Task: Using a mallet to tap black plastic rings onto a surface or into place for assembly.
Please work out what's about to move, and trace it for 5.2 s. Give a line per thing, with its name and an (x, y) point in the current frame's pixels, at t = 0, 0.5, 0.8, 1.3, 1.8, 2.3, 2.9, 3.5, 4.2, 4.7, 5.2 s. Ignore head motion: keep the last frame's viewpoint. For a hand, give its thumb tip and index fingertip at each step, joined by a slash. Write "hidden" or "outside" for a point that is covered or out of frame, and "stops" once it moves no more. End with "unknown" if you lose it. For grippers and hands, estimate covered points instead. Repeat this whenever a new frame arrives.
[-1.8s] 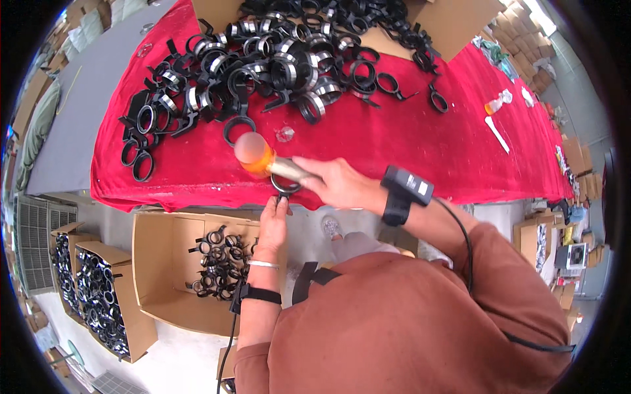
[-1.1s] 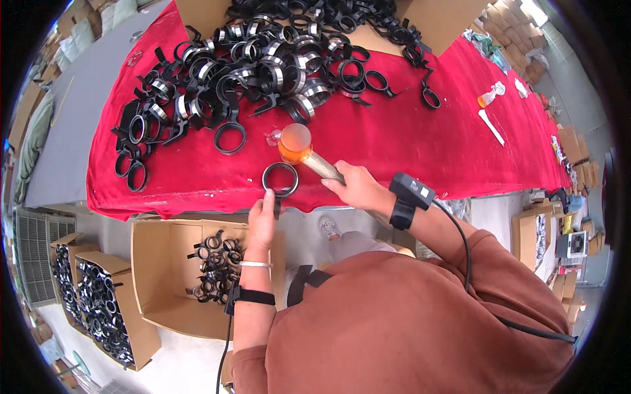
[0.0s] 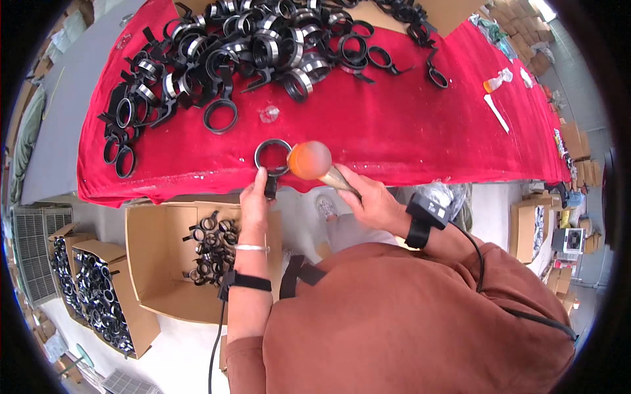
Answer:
orange-headed mallet: (321, 167) (254, 133) (251, 139) (271, 117) (290, 175) (320, 166) (264, 147) (259, 153) (333, 129) (337, 127) (334, 136)
black plastic ring with metal band: (273, 158) (277, 160) (279, 162) (276, 163) (274, 159) (272, 164) (270, 173) (271, 170) hidden hidden hidden
black plastic ring with metal band: (220, 116) (220, 116) (220, 116) (220, 116) (220, 116) (220, 116) (220, 116) (220, 116) (224, 139) (227, 153) (233, 159)
left hand: (264, 174)/(273, 185) (271, 188)/(277, 194) (273, 189)/(278, 194) (269, 190)/(273, 195) (262, 189)/(265, 190) (271, 191)/(274, 193) (268, 191)/(271, 193) (265, 194)/(268, 197) (238, 83)/(214, 88) (220, 210)/(218, 204) (239, 186)/(232, 193)
right hand: (342, 195)/(338, 165) (303, 169)/(281, 123) (292, 155)/(276, 132) (311, 140)/(292, 111) (335, 171)/(306, 155) (359, 167)/(335, 148) (312, 156)/(280, 131) (295, 155)/(275, 140) (363, 141)/(348, 127) (363, 140)/(351, 127) (358, 156)/(352, 146)

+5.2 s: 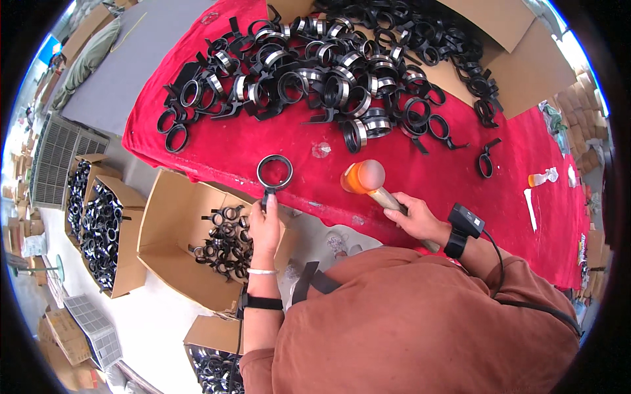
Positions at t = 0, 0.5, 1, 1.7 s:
orange-headed mallet: (373, 187) (348, 182) (320, 186) (299, 163)
black plastic ring with metal band: (275, 172) (288, 181) stops
left hand: (272, 199)/(264, 201) (277, 193)/(283, 208) (278, 193)/(287, 209) (280, 193)/(290, 207)
right hand: (386, 214)/(385, 202) (370, 220)/(369, 188) (346, 225)/(343, 189) (331, 187)/(333, 151)

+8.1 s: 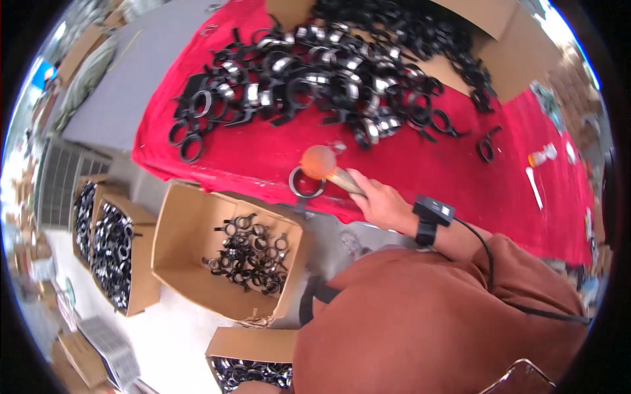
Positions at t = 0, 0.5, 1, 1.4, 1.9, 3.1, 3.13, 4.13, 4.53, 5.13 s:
orange-headed mallet: (328, 169) (328, 175) (325, 170) (349, 163) (363, 183) (305, 149) (308, 155) (375, 173) (374, 178) (371, 177)
heap of black rings with metal bands: (311, 84) (311, 84) (311, 84) (311, 84) (311, 84) (311, 84) (311, 84) (311, 84) (322, 84) (339, 83)
right hand: (354, 198)/(351, 169) (355, 203)/(353, 174) (353, 198)/(352, 169) (370, 197)/(369, 178) (380, 223)/(380, 192) (338, 185)/(332, 154) (338, 187)/(333, 156) (392, 201)/(393, 183) (390, 204)/(393, 186) (386, 204)/(389, 185)

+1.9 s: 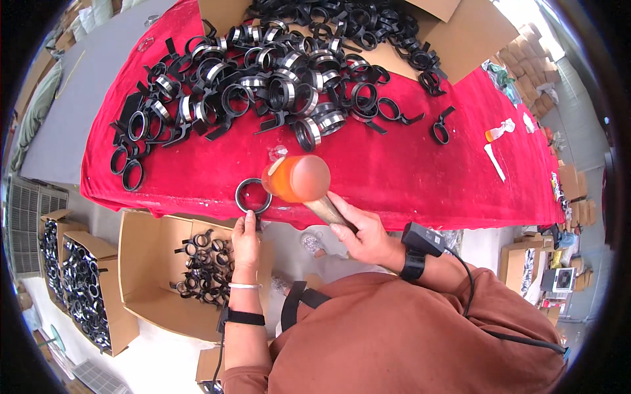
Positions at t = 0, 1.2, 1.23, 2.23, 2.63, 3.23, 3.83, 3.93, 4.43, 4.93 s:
orange-headed mallet: (309, 189) (242, 162) (245, 168) (323, 174) (322, 179) (318, 179) (320, 190) (323, 190) (329, 200) (313, 163)
black plastic ring with metal band: hidden hidden hidden hidden hidden hidden (237, 112) (237, 112) (237, 112) (202, 99)
black smartphone: (130, 108) (130, 108) (130, 108) (130, 108) (130, 108) (130, 108) (130, 108) (128, 111) (159, 51) (159, 51)
heap of black rings with metal bands: (248, 91) (248, 91) (248, 91) (248, 91) (258, 86) (277, 84) (283, 73) stops
left hand: (249, 211)/(257, 217) (251, 210)/(259, 220) (252, 209)/(260, 219) (153, 166)/(117, 153) (200, 150)/(167, 128) (264, 113)/(245, 91) (110, 157)/(116, 168) (108, 149)/(114, 162) (113, 98)/(119, 107) (206, 107)/(203, 109)
right hand: (333, 229)/(329, 196) (282, 195)/(271, 163) (283, 198)/(272, 166) (344, 201)/(343, 182) (343, 205)/(343, 185) (338, 205)/(339, 185) (339, 214)/(339, 192) (340, 214)/(341, 191) (345, 221)/(345, 198) (328, 191)/(331, 177)

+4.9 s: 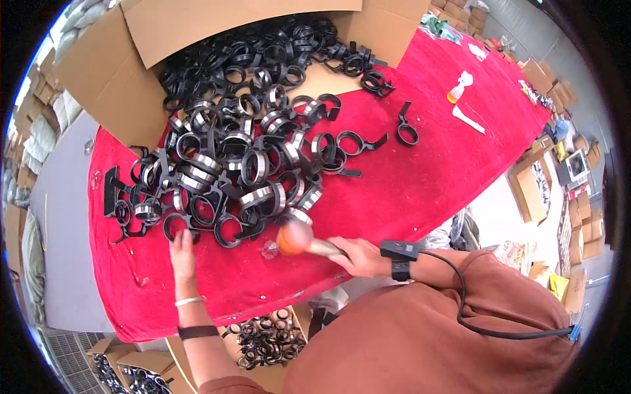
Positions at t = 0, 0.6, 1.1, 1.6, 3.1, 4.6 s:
orange-headed mallet: (306, 241) (326, 198) (322, 203) (321, 199) (324, 207) (328, 228)
black plastic ring with metal band: (177, 228) (194, 248) (194, 248) (194, 248) (182, 242) (256, 304)
left hand: (185, 232)/(183, 229) (180, 348)/(186, 297) unknown
right hand: (331, 261)/(327, 245) (352, 214)/(348, 205) (348, 216)/(346, 210) (348, 216)/(344, 206) (353, 222)/(348, 212) (359, 247)/(356, 241)

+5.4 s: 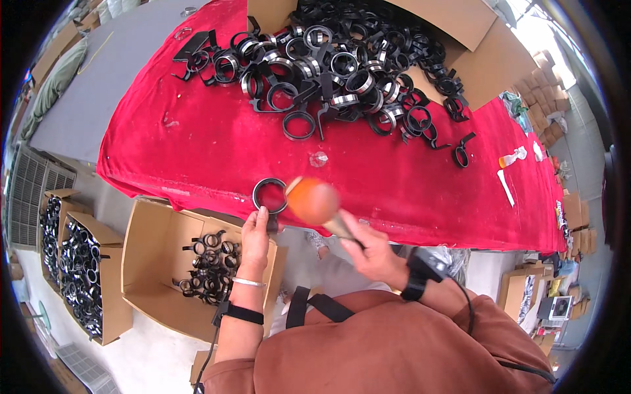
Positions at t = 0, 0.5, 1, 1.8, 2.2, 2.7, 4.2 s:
orange-headed mallet: (323, 210) (278, 158) (265, 184) (320, 214) (320, 204) (266, 182) (370, 186)
black plastic ring with metal band: (270, 196) (273, 197) (276, 202) (275, 198) (276, 197) (279, 198) (208, 272)
left hand: (263, 206)/(272, 216) (263, 209)/(268, 219) (264, 209)/(269, 217) (255, 207)/(266, 216) (278, 217)/(272, 217) (276, 215)/(266, 215) (209, 287)/(206, 282)
right hand: (341, 243)/(341, 211) (308, 195)/(304, 158) (302, 203)/(291, 178) (342, 241)/(338, 210) (345, 234)/(339, 212) (300, 207)/(290, 179) (382, 217)/(380, 199)

